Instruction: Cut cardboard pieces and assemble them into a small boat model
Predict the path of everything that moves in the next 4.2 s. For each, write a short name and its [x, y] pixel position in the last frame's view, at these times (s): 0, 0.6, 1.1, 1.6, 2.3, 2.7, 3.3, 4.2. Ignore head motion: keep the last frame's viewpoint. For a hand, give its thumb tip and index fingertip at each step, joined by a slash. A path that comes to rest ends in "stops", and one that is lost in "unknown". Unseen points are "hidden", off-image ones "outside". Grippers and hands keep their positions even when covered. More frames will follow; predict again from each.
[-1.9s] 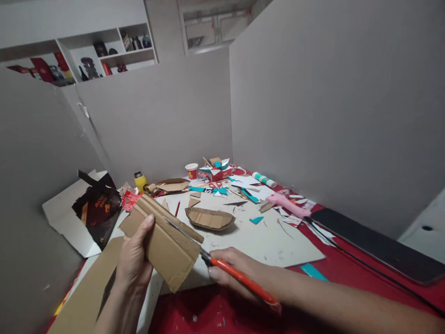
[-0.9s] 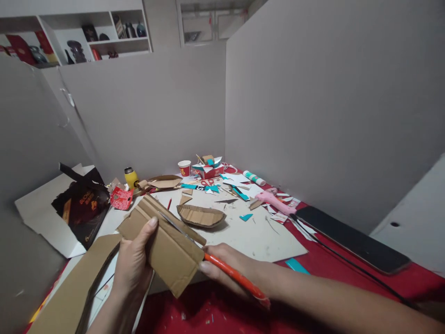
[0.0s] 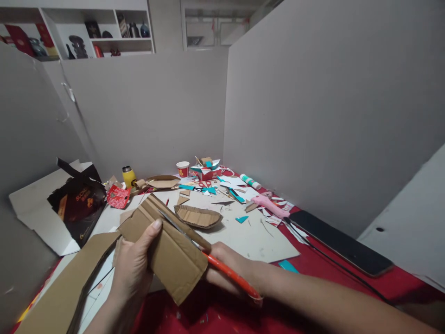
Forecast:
scissors with orange and green handles: [207, 257] [203, 262] [205, 260] [203, 255] [200, 259] [216, 270] [199, 258] hidden
rectangular brown cardboard piece: [169, 252] [166, 259] [170, 263] [170, 271] [168, 271] [169, 265] [175, 278] [184, 287]
narrow brown cardboard strip: [182, 225] [180, 229] [184, 231] [187, 228] [183, 232] [179, 228] [188, 237] [196, 237]
left hand: [160, 219]/[151, 210] [146, 215]/[139, 214] [149, 216]/[145, 215] [152, 219]/[149, 216] [150, 221]/[145, 221] [144, 216]/[136, 217] [154, 220]/[142, 221] [160, 222]/[147, 221]
right hand: [202, 281]/[209, 285] [192, 288]/[191, 284] [190, 287]/[182, 287] [196, 274]/[197, 278] [198, 279]/[191, 282] [201, 285]/[198, 289] [208, 282]/[205, 284] unknown

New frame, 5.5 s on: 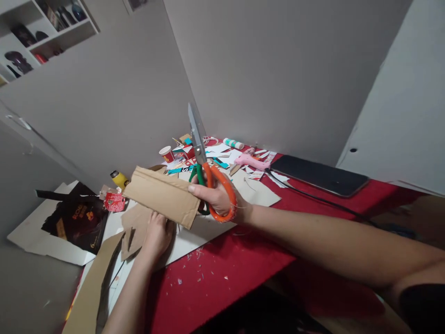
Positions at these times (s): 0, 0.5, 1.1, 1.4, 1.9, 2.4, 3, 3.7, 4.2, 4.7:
scissors with orange and green handles: [204, 167] [215, 156] [212, 174] [205, 213] [197, 184] [189, 196] [178, 210] [173, 236] [180, 236] [179, 232]
rectangular brown cardboard piece: [163, 196] [167, 180] [161, 204] [159, 210] [148, 258] [145, 246] [143, 235] [134, 236] [137, 233] [143, 235]
left hand: [174, 223]/[177, 214] [166, 234]/[164, 234] [119, 235]/[123, 218] [158, 224]/[158, 216] [155, 234]/[158, 223] [158, 225]/[146, 202] [136, 220]/[130, 212] [126, 221]/[119, 213] [128, 220]/[123, 213] [138, 220]/[132, 213]
right hand: [187, 187]/[191, 188] [195, 177]/[199, 179] [192, 197]/[196, 198] [190, 228]/[193, 225] [182, 205]/[186, 208] unknown

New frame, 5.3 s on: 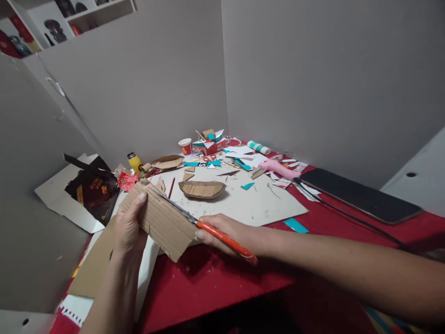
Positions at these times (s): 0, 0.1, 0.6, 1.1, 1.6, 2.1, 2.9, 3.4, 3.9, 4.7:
scissors with orange and green handles: [199, 224] [199, 221] [201, 225] [202, 219] [212, 192] [225, 177] [261, 149] [236, 172] [214, 193] [200, 219]
rectangular brown cardboard piece: [161, 220] [167, 225] [172, 228] [182, 233] [181, 251] [194, 231] [199, 184] [177, 197] [161, 202] [126, 198]
left hand: [149, 193]/[144, 187] [154, 195]/[149, 187] [160, 196]/[156, 190] [172, 201]/[169, 195] [177, 205]/[179, 204] [186, 207]/[193, 220] [210, 248]/[215, 245] [167, 200]/[170, 198] [174, 205]/[169, 190] [138, 202]/[131, 186]
right hand: [192, 238]/[210, 241] [193, 233]/[210, 239] [194, 236]/[216, 244] [194, 228]/[210, 240] [199, 205]/[211, 215] [207, 197]/[214, 197] [228, 167]/[233, 170] [212, 192]/[214, 194] [200, 212]/[208, 213] [198, 239]/[199, 231]

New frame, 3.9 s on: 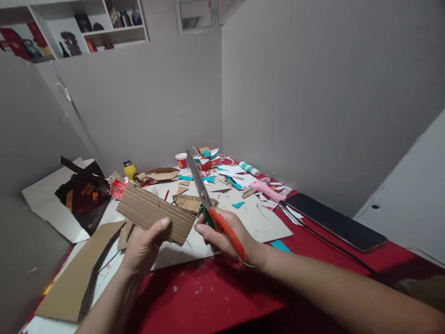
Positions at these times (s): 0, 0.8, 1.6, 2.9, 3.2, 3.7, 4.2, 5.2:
scissors with orange and green handles: [209, 210] [192, 236] [192, 243] stops
rectangular brown cardboard piece: [156, 213] [122, 207] [127, 208] [139, 212] [136, 214] [148, 218] [155, 223] [160, 236]
left hand: [170, 218]/[165, 202] [134, 212]/[128, 195] [137, 215]/[133, 196] [151, 214]/[147, 199] [143, 209]/[141, 199] [152, 214]/[150, 203] [157, 215]/[155, 205] [157, 213]/[155, 207]
right hand: [195, 228]/[202, 229] [190, 256]/[191, 247] [189, 258]/[199, 258] [186, 258]/[202, 261] [184, 260]/[201, 258] [188, 258]/[202, 260] [187, 257]/[203, 260] [187, 258]/[202, 264]

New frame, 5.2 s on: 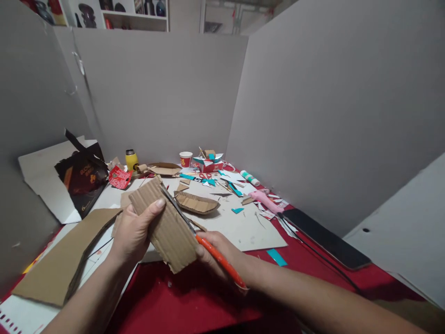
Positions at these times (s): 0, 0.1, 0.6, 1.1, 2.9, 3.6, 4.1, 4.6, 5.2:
scissors with orange and green handles: [197, 238] [198, 234] [200, 230] [228, 217] [200, 262] stops
rectangular brown cardboard piece: [165, 225] [170, 231] [182, 240] [133, 205] [147, 198] [163, 209] [187, 244] [189, 231] [199, 229]
left hand: [167, 201]/[162, 195] [170, 204]/[166, 200] [180, 211]/[176, 209] [127, 183]/[123, 180] [134, 183]/[134, 180] [168, 212]/[168, 202] [173, 239]/[196, 229] [182, 223]/[186, 221] [196, 239]/[193, 242]
right hand: [193, 251]/[202, 260] [195, 248]/[200, 260] [198, 242]/[205, 255] [214, 231]/[223, 235] [207, 184]/[200, 164] [181, 228]/[180, 229] [193, 216]/[179, 215] [206, 205]/[197, 198] [203, 219]/[194, 210]

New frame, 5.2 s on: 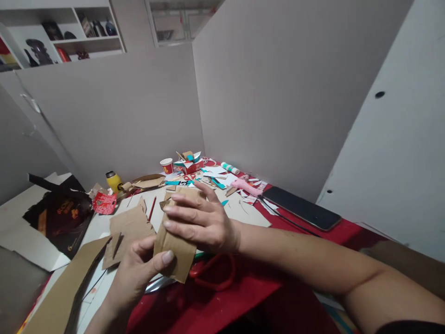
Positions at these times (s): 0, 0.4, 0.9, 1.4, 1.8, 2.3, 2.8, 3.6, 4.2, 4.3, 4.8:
rectangular brown cardboard piece: [177, 243] [176, 253] [174, 245] [165, 235] [158, 204] [176, 223] [177, 240] [181, 244] [169, 243] [165, 235] [169, 226]
left hand: [175, 254]/[175, 256] [172, 258]/[170, 271] [174, 257]/[171, 263] [162, 232]/[161, 228] [153, 237]/[151, 229] [175, 250]/[177, 245] [165, 252]/[171, 237] [168, 246]/[170, 239] [163, 234]/[165, 230] [158, 228]/[160, 223] [147, 231]/[134, 209]
right hand: [179, 232]/[167, 227] [182, 249]/[164, 238] [181, 240]/[167, 230] [176, 231]/[163, 217] [188, 193]/[184, 167] [188, 206]/[177, 202] [186, 214]/[177, 212] [185, 233]/[175, 230] [178, 226]/[169, 224] [179, 215]/[171, 212] [175, 218]/[180, 228]

